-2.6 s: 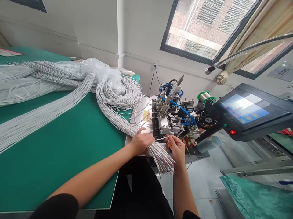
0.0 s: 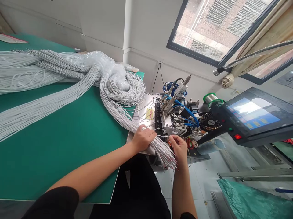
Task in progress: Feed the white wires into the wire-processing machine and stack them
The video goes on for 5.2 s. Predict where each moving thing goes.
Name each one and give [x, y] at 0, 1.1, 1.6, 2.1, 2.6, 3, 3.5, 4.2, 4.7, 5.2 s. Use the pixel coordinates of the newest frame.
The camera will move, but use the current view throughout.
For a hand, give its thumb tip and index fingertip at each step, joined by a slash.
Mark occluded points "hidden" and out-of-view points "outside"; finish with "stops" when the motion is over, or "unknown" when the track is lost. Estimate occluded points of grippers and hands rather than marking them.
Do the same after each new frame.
single white wire: [163, 136] [162, 136] [161, 136] [159, 129] [159, 129] [159, 129] [159, 129] hidden hidden hidden
single white wire: hidden hidden hidden hidden [163, 144] [165, 140] [163, 140] [162, 137] stops
left hand: [152, 135]/[156, 136] [151, 137]/[155, 137] [150, 138]/[155, 137] [149, 138]/[154, 138] [152, 138]/[157, 138] [152, 138]/[156, 140] [152, 140]/[152, 140] [150, 140]/[154, 137] stops
right hand: [170, 137]/[169, 138] [168, 137]/[169, 141] [167, 137]/[169, 142] [171, 141]/[171, 145] [170, 151]/[168, 147] [176, 139]/[174, 138] [175, 139]/[170, 138] [169, 140]/[168, 139] stops

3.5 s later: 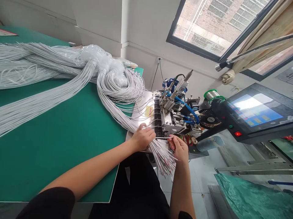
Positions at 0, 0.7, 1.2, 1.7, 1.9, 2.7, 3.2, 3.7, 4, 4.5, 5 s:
single white wire: [163, 138] [161, 135] [159, 134] [160, 134] [158, 127] [158, 127] [158, 127] hidden hidden hidden hidden
single white wire: hidden hidden hidden hidden hidden [163, 140] [163, 136] [162, 135] [160, 134] [160, 135] [158, 127]
left hand: [152, 138]/[151, 138] [149, 138]/[153, 135] [148, 137]/[153, 136] [148, 138]/[152, 136] [148, 137]/[153, 135] [152, 135]/[158, 135] [153, 135]/[154, 137] [151, 136]/[155, 136] [148, 135]/[152, 135] stops
right hand: [174, 137]/[170, 135] [169, 137]/[168, 137] [167, 135]/[168, 138] [167, 135]/[167, 139] [171, 137]/[170, 142] [168, 145]/[167, 142] [173, 135]/[170, 133] [168, 137]/[168, 138] [168, 135]/[168, 139] [168, 134]/[168, 139] [174, 138]/[173, 142]

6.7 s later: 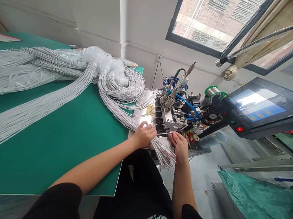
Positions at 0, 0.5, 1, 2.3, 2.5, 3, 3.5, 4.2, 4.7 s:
single white wire: [163, 134] [163, 132] [162, 131] [159, 124] [159, 124] [159, 124] hidden hidden hidden
single white wire: hidden hidden hidden [166, 138] [168, 136] [166, 135] [166, 136] [162, 131] [161, 131]
left hand: [150, 135]/[152, 136] [151, 134]/[157, 132] [149, 134]/[155, 133] [154, 133]/[160, 133] [154, 134]/[160, 134] [155, 134]/[152, 137] [154, 135]/[159, 134] [151, 134]/[156, 132] [150, 136]/[154, 133]
right hand: [174, 133]/[171, 132] [169, 133]/[169, 134] [168, 132]/[169, 136] [171, 142]/[170, 141] [177, 135]/[176, 135] [179, 134]/[175, 132] [178, 135]/[174, 134] [168, 132]/[169, 136] [168, 132]/[169, 136]

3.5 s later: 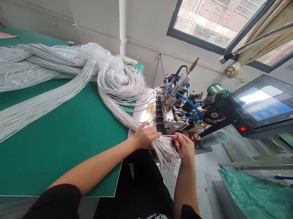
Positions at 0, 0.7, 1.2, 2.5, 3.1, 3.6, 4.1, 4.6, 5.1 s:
single white wire: [167, 136] [162, 131] [162, 131] [160, 123] [160, 123] [160, 123] hidden hidden hidden
single white wire: hidden hidden hidden hidden [167, 137] [168, 135] [169, 136] [166, 133] [162, 131]
left hand: [154, 135]/[159, 134] [152, 134]/[156, 132] [151, 135]/[155, 133] [152, 131]/[156, 132] [153, 131]/[159, 132] [152, 133]/[157, 134] [154, 133]/[161, 133] [153, 135]/[158, 133] [151, 136]/[153, 134]
right hand: [179, 135]/[175, 133] [169, 132]/[170, 135] [169, 131]/[170, 135] [173, 146]/[170, 141] [174, 141]/[171, 138] [179, 134]/[177, 133] [180, 135]/[178, 135] [174, 134]/[173, 133] [169, 132]/[170, 135]

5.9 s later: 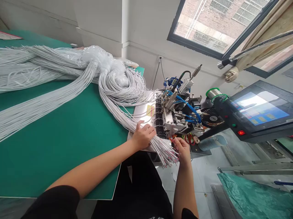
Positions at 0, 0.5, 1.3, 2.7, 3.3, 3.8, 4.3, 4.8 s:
single white wire: hidden [164, 139] [164, 136] [161, 134] [159, 126] [159, 126] [159, 126] hidden
right hand: [175, 138]/[174, 142] [171, 146]/[170, 143] [174, 135]/[171, 133] [168, 134]/[169, 138] [175, 137]/[174, 141] [172, 149]/[170, 147] [171, 145]/[169, 141] [178, 137]/[176, 136]

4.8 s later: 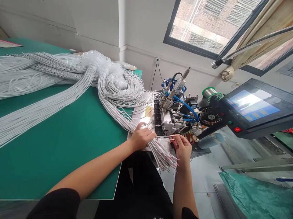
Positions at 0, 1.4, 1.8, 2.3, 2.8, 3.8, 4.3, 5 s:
single white wire: [165, 137] [160, 133] [160, 133] [158, 126] [158, 126] [158, 126] hidden hidden
single white wire: hidden hidden hidden hidden [163, 141] [163, 134] [160, 134] [159, 126]
right hand: [177, 136]/[175, 135] [167, 133]/[168, 137] [167, 134]/[169, 137] [171, 137]/[171, 141] [171, 148]/[170, 146] [168, 135]/[168, 136] [167, 134]/[168, 138] [174, 139]/[173, 143]

